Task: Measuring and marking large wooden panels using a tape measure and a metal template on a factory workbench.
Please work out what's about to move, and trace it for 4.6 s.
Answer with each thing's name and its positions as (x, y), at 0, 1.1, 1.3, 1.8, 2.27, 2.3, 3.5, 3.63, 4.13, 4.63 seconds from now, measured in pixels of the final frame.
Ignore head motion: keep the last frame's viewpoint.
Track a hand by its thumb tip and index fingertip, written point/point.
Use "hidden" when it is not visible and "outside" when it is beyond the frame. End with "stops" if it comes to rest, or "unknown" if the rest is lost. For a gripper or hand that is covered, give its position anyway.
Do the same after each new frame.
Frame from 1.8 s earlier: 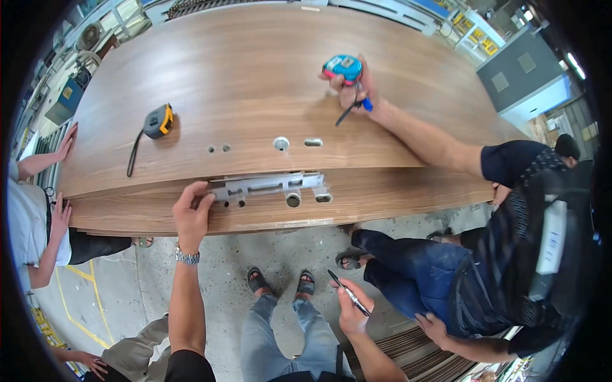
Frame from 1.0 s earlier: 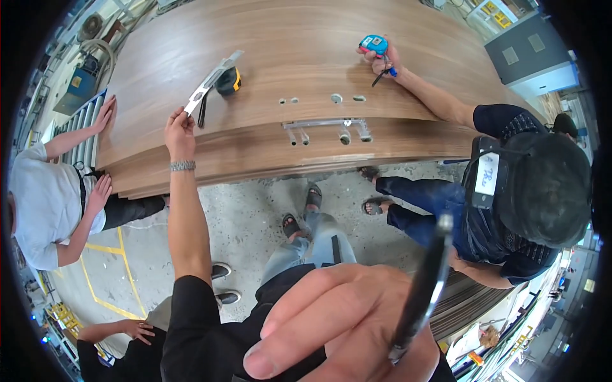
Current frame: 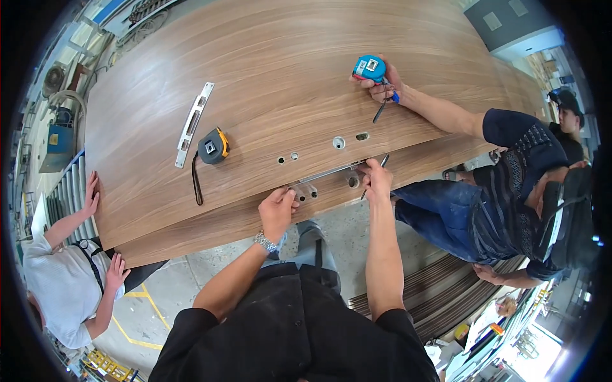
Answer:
black pen: (377, 174) (374, 162) (372, 156) (376, 155) (402, 213) (402, 213) (395, 199) (379, 197) (376, 270) (373, 351)
silver mortise lock body: (328, 173) (325, 174) (327, 177) (331, 180) (354, 211) (353, 211) (282, 92) stops
yellow and black tape measure: (213, 146) (213, 146) (213, 146) (213, 146) (213, 146) (213, 146) (212, 130) (205, 121) stops
left hand: (291, 190)/(293, 190) (294, 190)/(289, 189) (305, 201)/(297, 205) (309, 207)/(303, 210) (324, 243)/(322, 238) (319, 242)/(318, 236) (222, 136)/(215, 114) (213, 130)/(205, 108) (268, 174)/(278, 152) (255, 172)/(270, 153)
right hand: (368, 159)/(365, 162) (356, 158)/(358, 162) (356, 157)/(357, 159) (361, 158)/(363, 163) (388, 202)/(387, 203) (386, 202)/(385, 203) (403, 184)/(385, 187) (372, 188)/(365, 186) (374, 259)/(371, 252) (382, 345)/(386, 342)

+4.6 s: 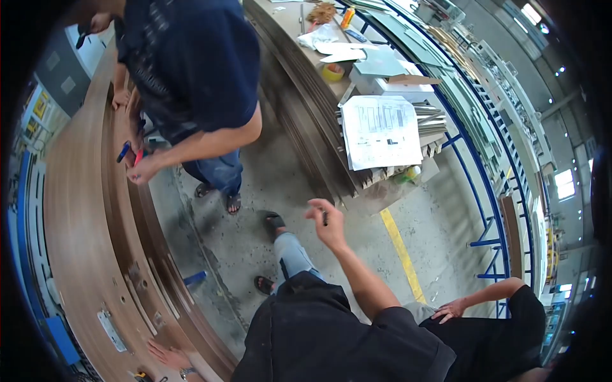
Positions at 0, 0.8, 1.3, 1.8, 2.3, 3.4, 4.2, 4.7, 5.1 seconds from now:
black pen: (325, 218) (377, 58) (318, 120) (177, 312) (103, 222) (114, 277) (130, 257) stops
green board with pink label: (381, 63) (384, 48) (375, 105) (93, 329) (136, 365) (121, 326) (137, 340) (137, 341) (135, 337)
left hand: (169, 347)/(148, 340) (234, 301)/(221, 301) (285, 217)/(282, 209) (167, 339)/(165, 324) (185, 375)/(177, 379) (176, 361)/(170, 366) (173, 355)/(169, 359) (174, 357)/(168, 361) (170, 352)/(165, 355)
right hand: (314, 208)/(310, 204) (374, 62)/(373, 58) (445, 93)/(449, 79) (188, 313)/(176, 317) (99, 230)/(97, 231) (118, 277)/(114, 281) (126, 265)/(123, 264) stops

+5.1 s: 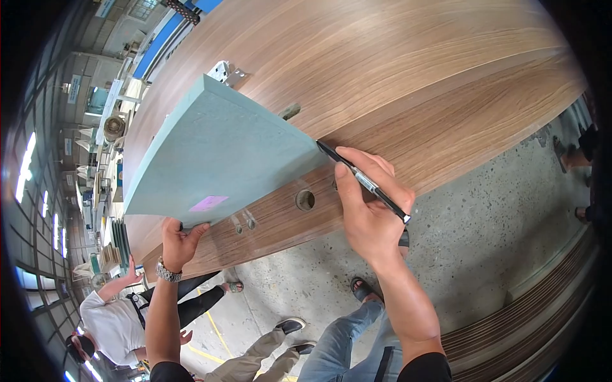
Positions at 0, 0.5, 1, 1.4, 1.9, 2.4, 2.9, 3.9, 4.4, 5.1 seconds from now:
black pen: (363, 180) (360, 162) (371, 157) (382, 153) (347, 148) (321, 146) (303, 145) hidden hidden hidden
green board with pink label: (212, 155) (251, 151) (254, 153) (254, 160) (309, 102) (384, 1) outside stops
left hand: (206, 225)/(198, 215) (217, 226)/(202, 209) (224, 220)/(208, 204) (228, 235)/(212, 218) (208, 262)/(195, 247) (333, 346)/(338, 346) (397, 303)/(397, 305) (523, 247)/(522, 250) (502, 290)/(503, 288) (464, 331)/(466, 325)
right hand: (340, 168)/(344, 151) (355, 156)/(350, 152) (375, 150)/(362, 138) (357, 129)/(358, 103) outside outside (300, 160)/(276, 142) (499, 299)/(491, 303) (442, 263)/(438, 261) (383, 263)/(385, 255)

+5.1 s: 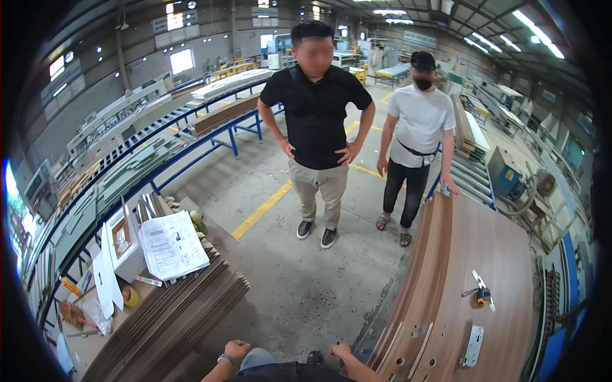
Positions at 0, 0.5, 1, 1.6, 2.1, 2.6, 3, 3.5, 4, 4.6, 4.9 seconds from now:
black pen: hidden (331, 317) (306, 273) hidden hidden hidden (369, 153) (435, 139) (451, 135) (467, 131) (458, 130)
long wooden plank: hidden hidden hidden hidden (398, 82) (398, 82) (398, 82) (398, 82) (452, 89) (458, 106) (454, 112)
left hand: (248, 346)/(246, 347) (249, 337)/(249, 343) (261, 236)/(262, 239) (235, 245)/(233, 246) (231, 165)/(231, 167) (277, 168)/(278, 168) (331, 148)/(329, 150) (403, 141)/(402, 144) (439, 132)/(439, 136) (451, 117)/(453, 122) (450, 111)/(452, 116)
right hand: (330, 347)/(331, 351) (326, 315)/(326, 320) (303, 274)/(305, 274) (297, 208)/(300, 210) (295, 186)/(298, 190) (319, 197)/(318, 203) (370, 149)/(370, 152) (436, 137)/(440, 139) (458, 138)/(470, 136) (456, 130)/(465, 131) (447, 128)/(457, 129)

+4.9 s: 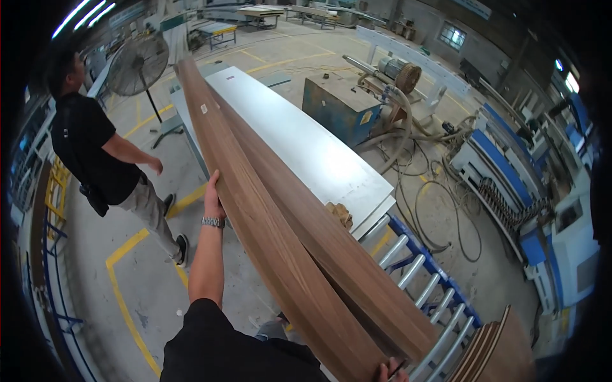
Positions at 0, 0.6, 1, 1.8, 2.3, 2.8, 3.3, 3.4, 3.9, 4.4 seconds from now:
long wooden plank: (263, 234) outside outside hidden hidden hidden hidden hidden hidden hidden
left hand: (215, 171)/(229, 170) (332, 199)/(343, 201) (343, 270)/(359, 251) outside unknown
right hand: outside/(389, 363) outside outside unknown

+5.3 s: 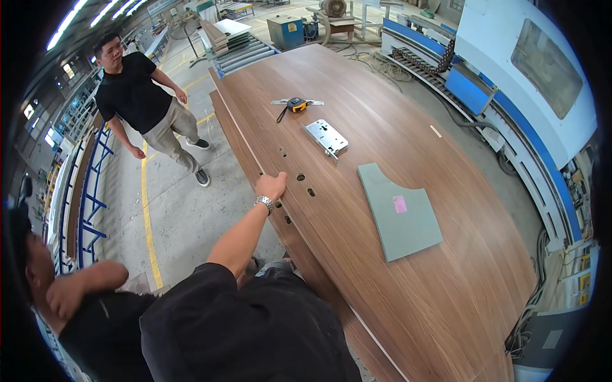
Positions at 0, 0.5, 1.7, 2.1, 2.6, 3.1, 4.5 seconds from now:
long wooden plank: (290, 222) (290, 222) (292, 218) (293, 220) (287, 219) (296, 240) (378, 355)
left hand: (283, 174)/(272, 184) (282, 174)/(270, 183) (281, 175)/(270, 185) (283, 175)/(272, 185) (279, 177)/(271, 180) (293, 199)/(282, 201) (295, 187)/(286, 187)
right hand: outside outside outside outside (426, 336)/(427, 329) (412, 288)/(409, 282) outside

